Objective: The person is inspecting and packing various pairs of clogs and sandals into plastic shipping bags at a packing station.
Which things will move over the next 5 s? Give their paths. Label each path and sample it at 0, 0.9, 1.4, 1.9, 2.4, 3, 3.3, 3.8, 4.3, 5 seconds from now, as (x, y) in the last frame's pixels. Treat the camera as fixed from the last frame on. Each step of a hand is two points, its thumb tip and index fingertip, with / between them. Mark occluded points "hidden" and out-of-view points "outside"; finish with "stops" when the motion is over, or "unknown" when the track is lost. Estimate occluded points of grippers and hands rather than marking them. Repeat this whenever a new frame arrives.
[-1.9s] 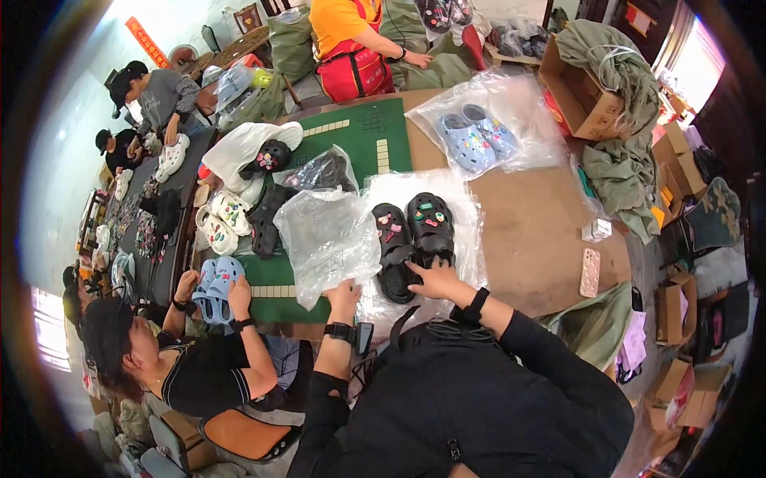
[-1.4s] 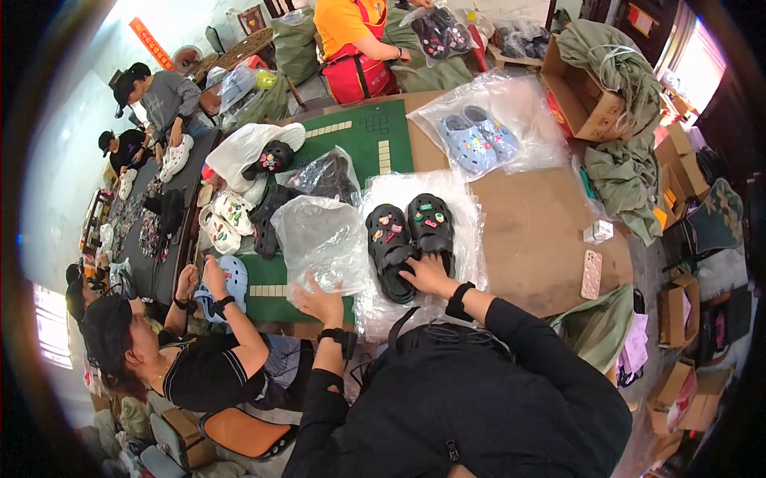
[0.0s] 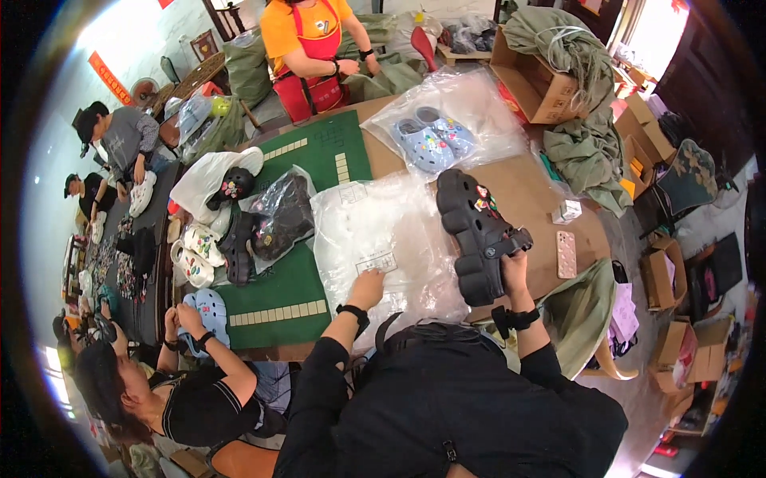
pair of black clogs with charms: (479, 233) (508, 238) (508, 238) (508, 238) (506, 237) (508, 239) (490, 240) (426, 269) (420, 275) (487, 236)
frosted plastic shoe bag: (369, 239) (281, 282) (287, 279) (364, 219) (364, 237) (372, 236) (364, 241) (377, 204) (368, 205) (299, 208)
left hand: (378, 283)/(384, 273) (303, 328)/(312, 307) (283, 307)/(283, 293) (372, 262)/(383, 237) (377, 293)/(383, 278) (366, 296)/(375, 284) (375, 311)/(374, 284) (387, 260)/(388, 238) (367, 252)/(365, 221) (267, 254)/(257, 224)
right hand: (497, 253)/(500, 235) (428, 259)/(436, 237) (428, 263)/(440, 245) (420, 285)/(417, 276) (503, 252)/(511, 244) (512, 251)/(522, 247) (509, 246)/(511, 241) (462, 271)/(451, 252) (469, 259)/(460, 239) (504, 246)/(508, 241)

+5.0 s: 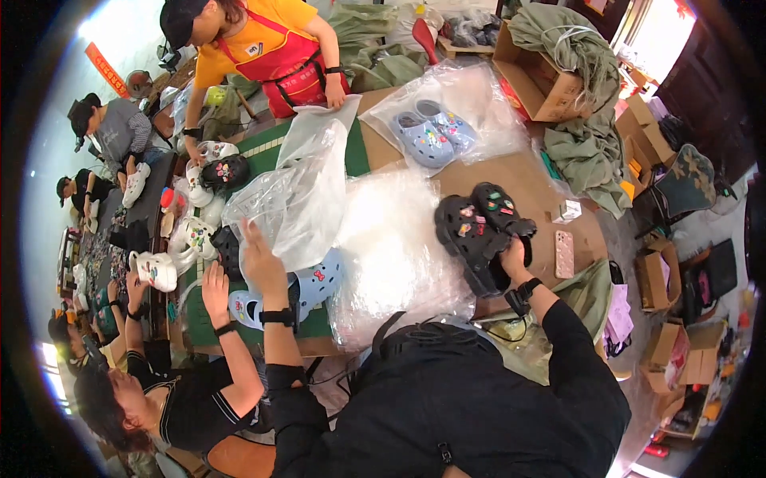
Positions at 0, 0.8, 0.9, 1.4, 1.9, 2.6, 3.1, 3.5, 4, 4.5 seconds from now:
pair of black clogs with charms: (483, 234) (507, 237) stops
frosted plastic shoe bag: (293, 209) (333, 247) (331, 247) (331, 246) (330, 244) (350, 213) stops
stack of clear plastic bags: (395, 257) (395, 257) (395, 257) (396, 254) (379, 194) (443, 195) (423, 262) (424, 269) (415, 224) (419, 260)
left hand: (260, 254)/(250, 223) (302, 298)/(309, 280) (303, 299)/(309, 283) (305, 303)/(310, 285) (306, 300)/(309, 283) (374, 210)/(385, 208) (383, 272)/(387, 271) (385, 291)/(391, 288) (366, 273)/(375, 267) (394, 289)/(395, 282)
right hand: (500, 244)/(505, 239) (423, 242)/(448, 229) (421, 243)/(445, 234) (417, 246)/(419, 253) (420, 231)/(420, 216) (514, 216)/(509, 212) (457, 287)/(462, 266) (452, 288)/(460, 268) (468, 268)/(462, 250) (469, 256)/(481, 247)

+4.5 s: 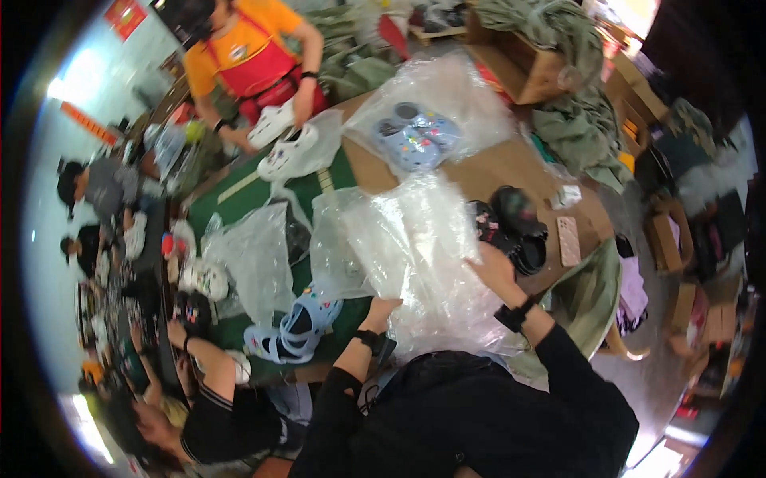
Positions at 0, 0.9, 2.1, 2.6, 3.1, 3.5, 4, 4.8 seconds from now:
stack of clear plastic bags: (425, 265) (292, 246) (329, 288) (327, 285) (290, 298) (321, 286) (313, 288) (310, 282)
second stack of clear plastic bags: (434, 297) (434, 297) (418, 265) (405, 277) (215, 322) (268, 313) (266, 305) (306, 291)
left hand: (402, 301)/(403, 292) (291, 323)/(282, 306) (296, 328)/(295, 318) (300, 326)/(299, 312) (298, 324)/(298, 313) (298, 327)/(300, 315) (284, 319)/(294, 310) (297, 310)/(294, 303)
right hand: (473, 261)/(485, 249) (516, 260)/(527, 245) (453, 257)/(482, 242) (457, 244)/(463, 225) (381, 188)/(372, 186) (361, 252)/(376, 223) (353, 275)/(364, 233) (457, 246)/(469, 230)

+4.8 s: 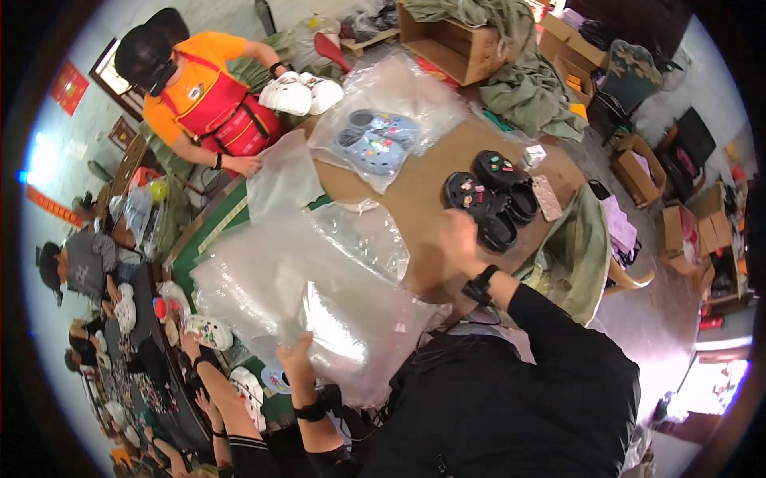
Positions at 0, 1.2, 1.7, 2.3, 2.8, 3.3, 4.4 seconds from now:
pair of black clogs with charms: (490, 198) (421, 250) (405, 257) (385, 265) stops
stack of clear plastic bags: (314, 305) (255, 328) (373, 156) (452, 245) (472, 212) (467, 214) (456, 217)
second stack of clear plastic bags: (317, 307) (256, 328) (381, 156) (456, 245) (476, 212) (469, 214) (458, 218)
left hand: (310, 334)/(305, 328) (220, 374)/(225, 356) (322, 160)/(331, 146) (417, 248)/(417, 249) (448, 224)/(447, 222) (441, 238)/(440, 237) (429, 248)/(430, 248)
right hand: (443, 232)/(449, 213) (419, 258)/(419, 249) (405, 266)/(397, 249) (501, 237)/(492, 232) (516, 213)/(515, 204) (527, 172)/(547, 160) (528, 210)/(545, 201)

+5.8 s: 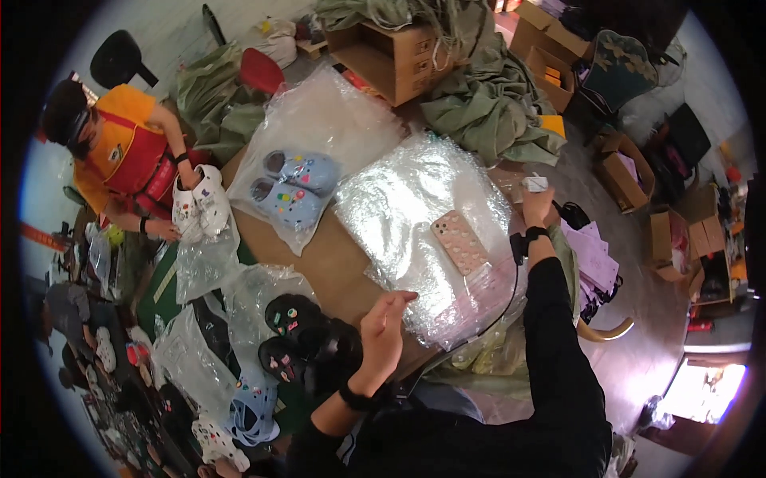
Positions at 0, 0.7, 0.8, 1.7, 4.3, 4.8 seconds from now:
small white and green drink carton: (535, 185) outside outside hidden outside outside
left hand: (401, 303)/(411, 297) outside outside outside unknown
right hand: (522, 187)/(544, 185) (366, 449)/(351, 366) outside unknown

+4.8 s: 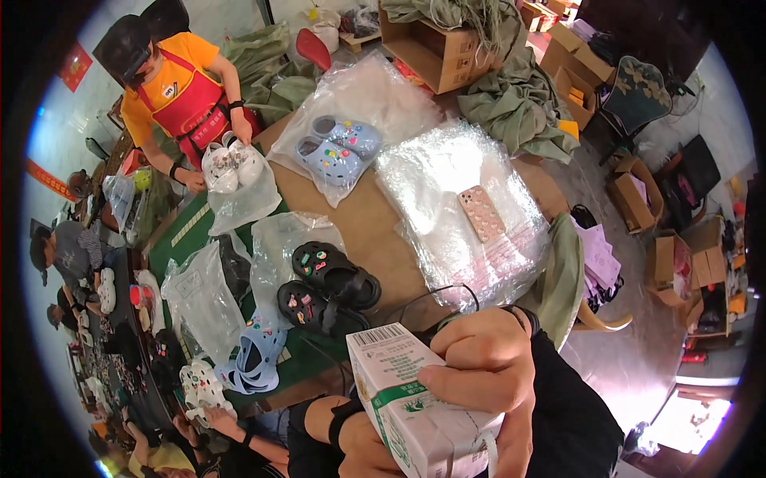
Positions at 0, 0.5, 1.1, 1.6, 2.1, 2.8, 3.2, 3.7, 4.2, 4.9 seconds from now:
pair of black clogs with charms: (327, 289) (327, 289) (327, 289) (327, 289) (327, 289) (323, 295) (336, 288) (346, 278) (398, 283) (407, 297)
frosted plastic shoe bag: (290, 251) (290, 251) (290, 251) (290, 251) (290, 251) (290, 251) (290, 251) (291, 258) (313, 263) (321, 258)
small white and green drink carton: (421, 404) (471, 365) (542, 208) (541, 184) stops
right hand: (437, 428)/outside (510, 426)/(544, 450) (532, 227)/(570, 187) (533, 186)/(554, 183) (544, 195)/(569, 183) (365, 310)/(359, 304) (358, 314)/(358, 299) (361, 288)/(362, 282) (425, 292)/(419, 287) (428, 315)/(423, 299)

